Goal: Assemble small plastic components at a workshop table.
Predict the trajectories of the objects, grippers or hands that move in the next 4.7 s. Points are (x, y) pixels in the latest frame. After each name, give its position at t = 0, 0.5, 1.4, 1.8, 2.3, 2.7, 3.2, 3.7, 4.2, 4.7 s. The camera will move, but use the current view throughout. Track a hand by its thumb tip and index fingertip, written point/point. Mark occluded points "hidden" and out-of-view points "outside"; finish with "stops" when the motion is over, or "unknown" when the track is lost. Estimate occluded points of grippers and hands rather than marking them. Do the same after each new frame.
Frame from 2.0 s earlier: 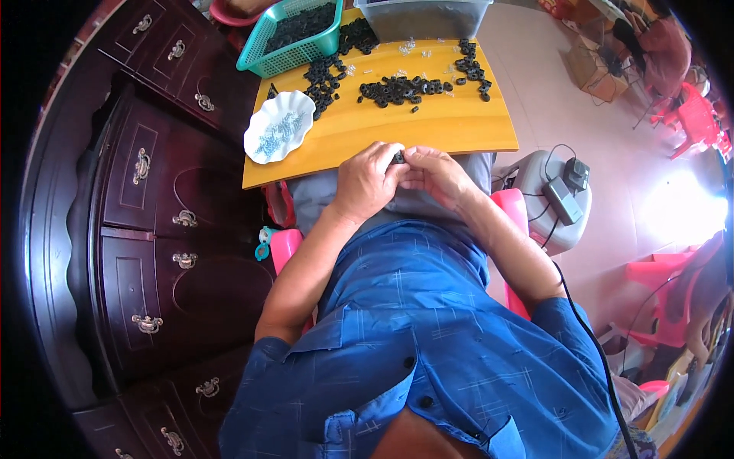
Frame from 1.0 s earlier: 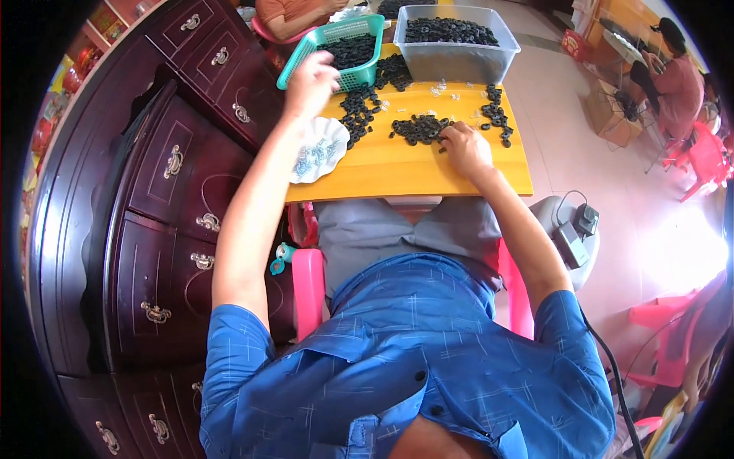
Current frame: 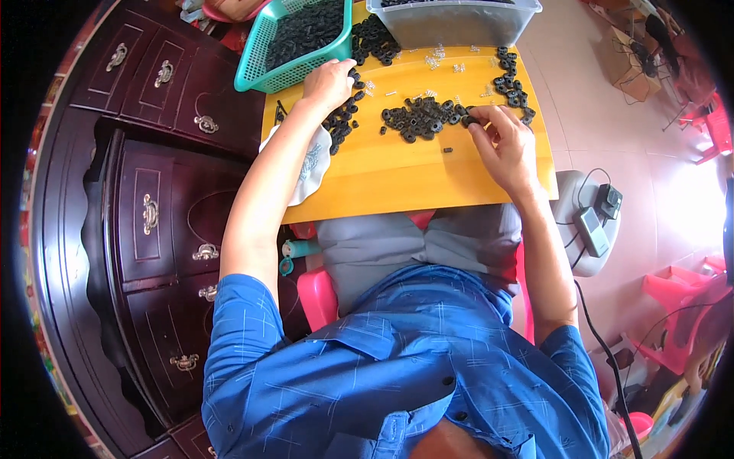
black oval cord lock body: hidden hidden (431, 184) (424, 177) (416, 165) (414, 167) (414, 160) (418, 165) (421, 176) (411, 164)
black oval cord lock body: (469, 122) (468, 128) (499, 109) stops
small metal spring: hidden hidden hidden hidden hidden (454, 153) (425, 166) (428, 166) hidden hidden
left hand: (351, 79)/(353, 66) (326, 43)/(332, 32) (434, 189)/(436, 179) (429, 185)/(428, 169) (422, 173)/(425, 159) (418, 173)/(416, 165) (407, 161)/(409, 155) (411, 168)/(413, 160) (416, 179)/(417, 170) (407, 163)/(408, 159)
right hand: (477, 127)/(478, 117) (473, 134)/(471, 122) (494, 143)/(496, 139) (506, 139)/(508, 128) (500, 134)/(502, 132) (459, 153)/(463, 151) (433, 168)/(434, 165) (433, 168)/(436, 166) (431, 179)/(435, 174) (462, 160)/(462, 150)

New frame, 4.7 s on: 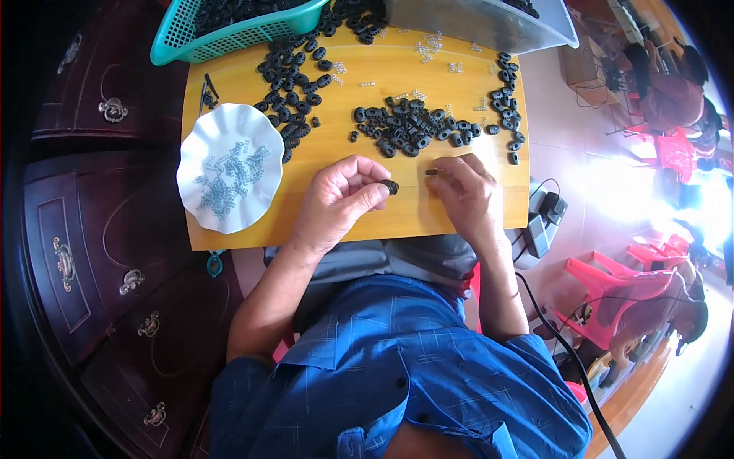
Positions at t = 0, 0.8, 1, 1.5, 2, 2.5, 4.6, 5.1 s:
black oval cord lock body: (390, 187) (390, 186) (391, 187) (395, 192) (392, 190) (397, 192) (424, 178) (418, 178)
small black plastic plunger: (431, 172) (422, 185) (424, 184) (405, 194) (398, 192) (406, 195) hidden hidden
left hand: (385, 187)/(385, 179) (385, 186)/(386, 178) (386, 187)/(387, 179) (389, 191)/(390, 182) (386, 192)/(385, 182) (389, 192)/(388, 180) (417, 187)/(433, 158) (417, 188)/(426, 162)
right hand: (440, 179)/(443, 168) (426, 188)/(421, 178) (427, 184)/(422, 178) (411, 194)/(407, 188) (405, 193)/(403, 189) (416, 193)/(413, 190) (447, 170)/(424, 176) (441, 170)/(415, 175)

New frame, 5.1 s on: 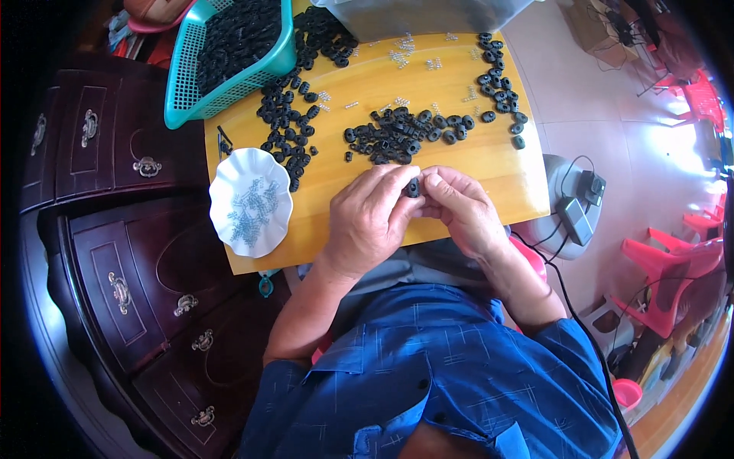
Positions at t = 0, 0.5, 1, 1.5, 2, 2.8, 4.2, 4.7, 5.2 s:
black oval cord lock body: (412, 187) (295, 119) hidden hidden hidden hidden hidden hidden hidden
black oval cord lock body: (489, 116) (489, 116) hidden hidden hidden (447, 179) (444, 194) (419, 202) (408, 211)
left hand: (414, 197)/(412, 170) (306, 128)/(296, 96) (325, 160)/(326, 141) (349, 193)/(351, 177) (385, 210)/(389, 198) (401, 219)/(404, 209) (408, 202)/(415, 195) (399, 200)/(396, 177) (402, 215)/(404, 194)
right hand: (435, 174)/(411, 184) (412, 209)/(407, 204) (498, 131)/(487, 111) (496, 140)/(487, 126) (474, 175)/(470, 170) (447, 184)/(448, 170) (440, 202)/(438, 189) (424, 208)/(423, 191) (418, 213)/(416, 202)

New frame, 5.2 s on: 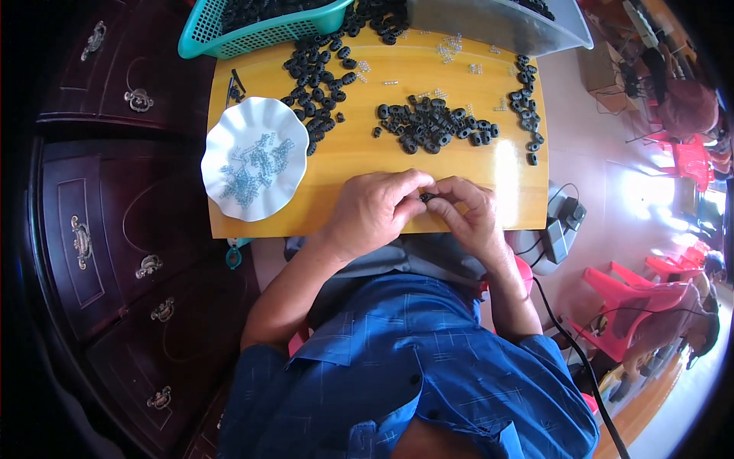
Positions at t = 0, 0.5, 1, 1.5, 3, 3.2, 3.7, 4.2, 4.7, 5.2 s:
black oval cord lock body: (427, 197) (408, 187) (376, 184) (374, 185) (373, 181) (373, 181) (364, 181) (361, 176) (385, 183) (400, 190)
small black plastic plunger: (376, 132) (376, 132) (376, 132) (376, 132) hidden hidden hidden hidden (407, 174) (408, 186)
pile of black plastic parts: (430, 124) (430, 124) (436, 120) (446, 122) stops
left hand: (418, 200)/(427, 180) (407, 192)/(406, 180) (378, 189)/(373, 179) (376, 188)/(373, 181) (376, 189)/(375, 176) (374, 188)/(375, 175) (371, 186)/(371, 173) (368, 183)/(368, 170) (385, 188)/(385, 177) (392, 193)/(392, 182)
right hand: (432, 202)/(432, 191) (418, 193)/(419, 181) (401, 185)/(409, 133) (410, 180)/(422, 125) (403, 142)/(403, 137) (400, 114)/(401, 108) (363, 69)/(361, 57) (383, 73)/(388, 71) (416, 174)/(405, 168) (414, 188)/(416, 183)

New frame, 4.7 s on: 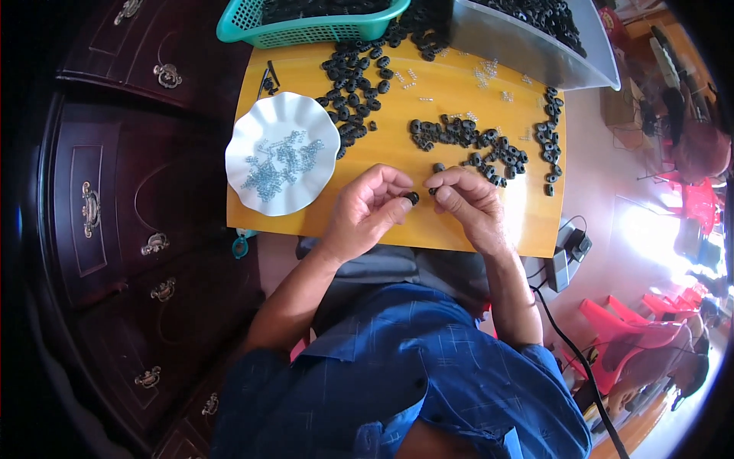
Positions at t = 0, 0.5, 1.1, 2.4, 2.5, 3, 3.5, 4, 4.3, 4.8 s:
black oval cord lock body: (412, 197) (425, 205) (435, 204) (431, 201) (432, 199) (443, 182) (427, 218) (427, 218) (425, 221) (439, 198)
left hand: (408, 201)/(410, 190) (415, 207)/(416, 196) (423, 203)/(423, 195) (422, 199)/(421, 189) (422, 199)/(421, 188) (436, 201)/(446, 169) (429, 183)/(438, 164) (401, 235)/(406, 204) (413, 234)/(413, 205) (421, 208)/(424, 177)
right hand: (440, 191)/(430, 185) (437, 204)/(438, 200) (438, 205)/(442, 203) (433, 199)/(428, 203) (434, 199)/(427, 203) (439, 188)/(430, 198) (440, 182)/(427, 182) (453, 176)/(442, 171) (451, 179)/(443, 173) (433, 197)/(412, 195)

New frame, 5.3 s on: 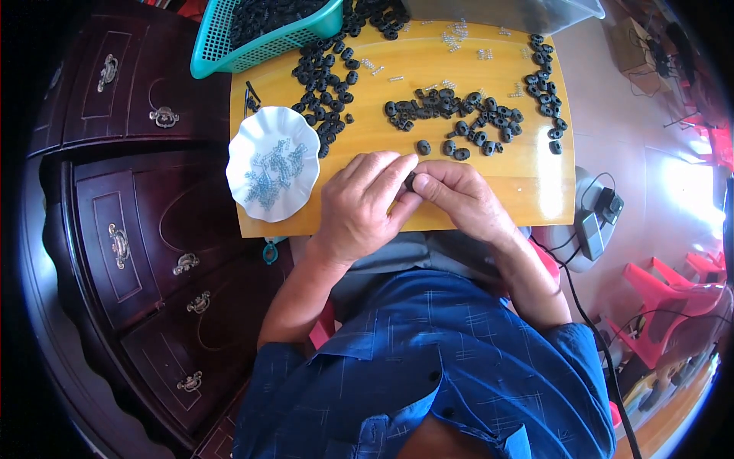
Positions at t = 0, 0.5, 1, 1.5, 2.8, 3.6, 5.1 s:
black oval cord lock body: (423, 147) (423, 147) (423, 147) (423, 147) (375, 170) (377, 179) (417, 250)
small metal spring: (396, 79) (396, 79) (396, 79) (396, 79) (398, 75) (415, 153) hidden
left hand: (416, 190)/(415, 158) (416, 185)/(413, 152) (409, 185)/(415, 158) (252, 42)/(231, 9) (381, 173)/(379, 166) (384, 180)/(387, 168) (415, 247)/(415, 237)
right hand: (417, 181)/(402, 190) (421, 173)/(403, 180) (419, 181)/(413, 197) (422, 182)/(418, 189) (407, 77)/(409, 71) (424, 153)/(426, 147) (427, 242)/(424, 237)

